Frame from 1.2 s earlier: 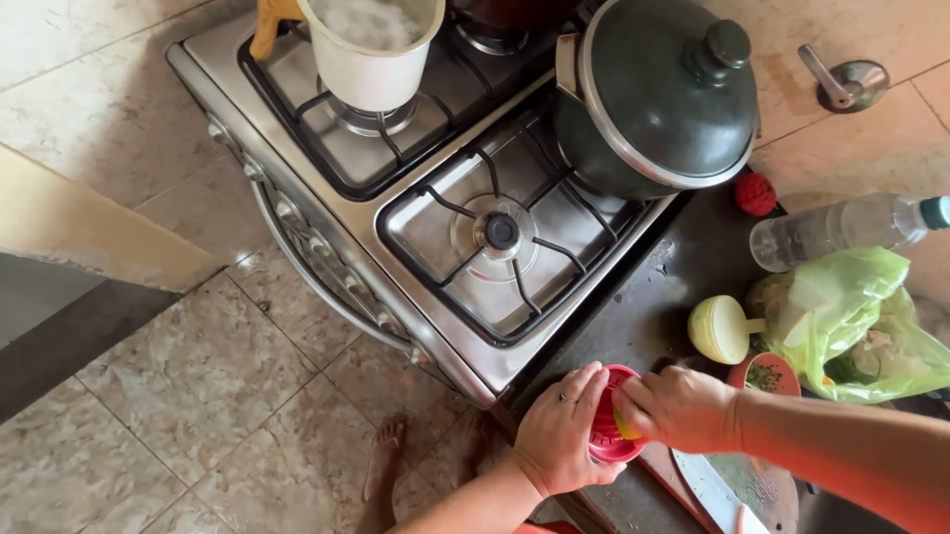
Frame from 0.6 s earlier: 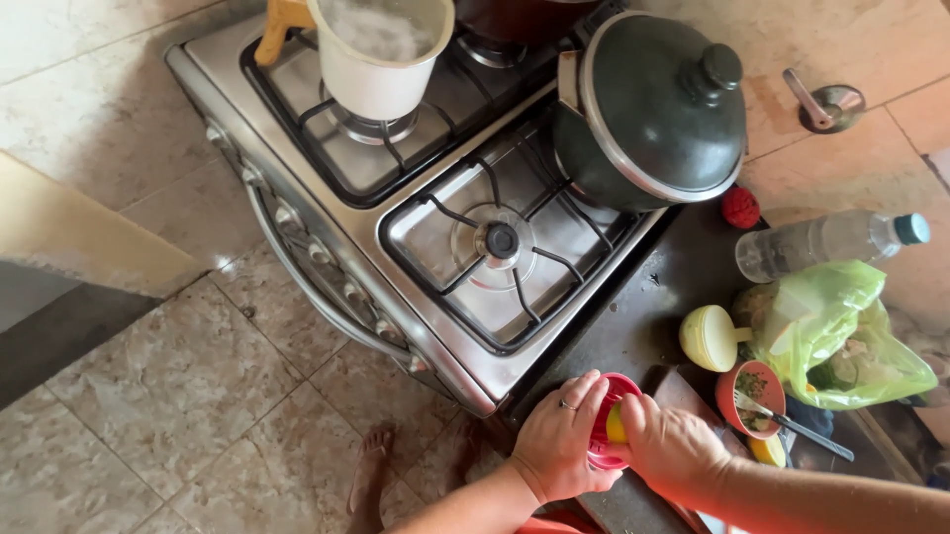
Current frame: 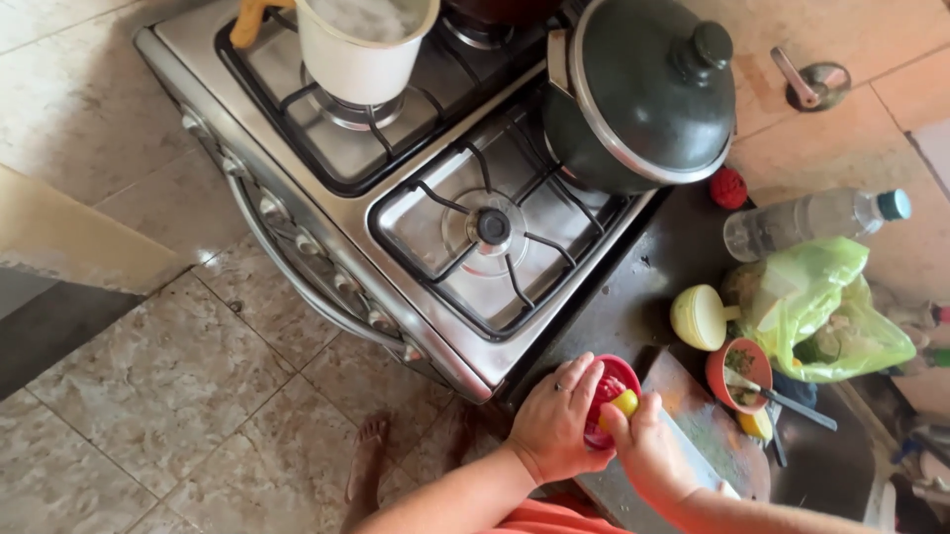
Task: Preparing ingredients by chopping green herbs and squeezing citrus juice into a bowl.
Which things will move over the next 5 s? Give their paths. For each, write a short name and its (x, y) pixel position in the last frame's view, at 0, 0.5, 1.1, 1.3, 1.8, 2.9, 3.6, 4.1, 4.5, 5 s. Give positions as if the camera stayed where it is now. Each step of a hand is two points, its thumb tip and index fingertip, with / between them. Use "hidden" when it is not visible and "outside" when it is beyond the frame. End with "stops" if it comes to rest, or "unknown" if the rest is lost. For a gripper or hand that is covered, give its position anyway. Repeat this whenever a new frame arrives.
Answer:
red citrus juicer top: (607, 400) (602, 408) (607, 413) (609, 406) (600, 401) (807, 395) (793, 407) (802, 406) (681, 357) (638, 348)
translucent juicer cup: hidden hidden hidden hidden hidden (812, 411) (877, 409) hidden hidden hidden
squeezed lemon half: (623, 405) (611, 400) (607, 414) (609, 399) (797, 403) (799, 337) stops
black-handled fork: (776, 398) (776, 398) (776, 398) (776, 398) (776, 398) hidden hidden hidden (758, 393) (777, 400)
left hand: (613, 445)/(598, 369) (617, 450)/(601, 370) (620, 451)/(603, 374) (618, 452)/(605, 373) (618, 457)/(593, 365) (787, 445)/(836, 369) (861, 409)/(908, 416) (831, 477)/(843, 366) (710, 416)/(690, 322) (731, 435)/(720, 350)
right hand: (610, 416)/(630, 417) (597, 418)/(629, 398) (608, 423)/(618, 391) (606, 405)/(613, 416) (812, 419)/(813, 417) (869, 416)/(853, 415) (847, 427)/(835, 429) (839, 418)/(828, 417) (797, 409)/(804, 407) (818, 438)/(806, 420)

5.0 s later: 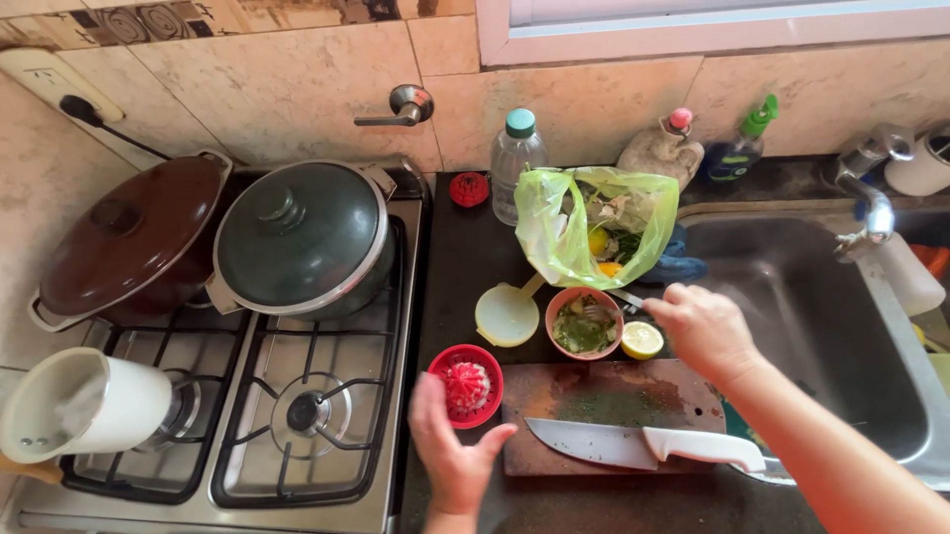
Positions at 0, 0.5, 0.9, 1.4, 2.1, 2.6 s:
orange bowl of chopped herbs: (583, 323) (584, 326) (586, 336) (598, 375) (594, 361) (584, 329)
black-handled fork: (623, 309) (633, 308) (624, 311) (619, 335) (644, 342) (612, 323)
left hand: (517, 428)/(443, 380) (564, 347)/(550, 332) (571, 370)/(555, 348) (576, 397)/(560, 371) (579, 391)/(561, 366) (565, 351)/(565, 333)
right hand: (671, 314)/(649, 308) (656, 317)/(663, 320) (668, 313)/(655, 315) (655, 333)/(644, 335) (680, 347)/(666, 349) (647, 319)/(631, 305)

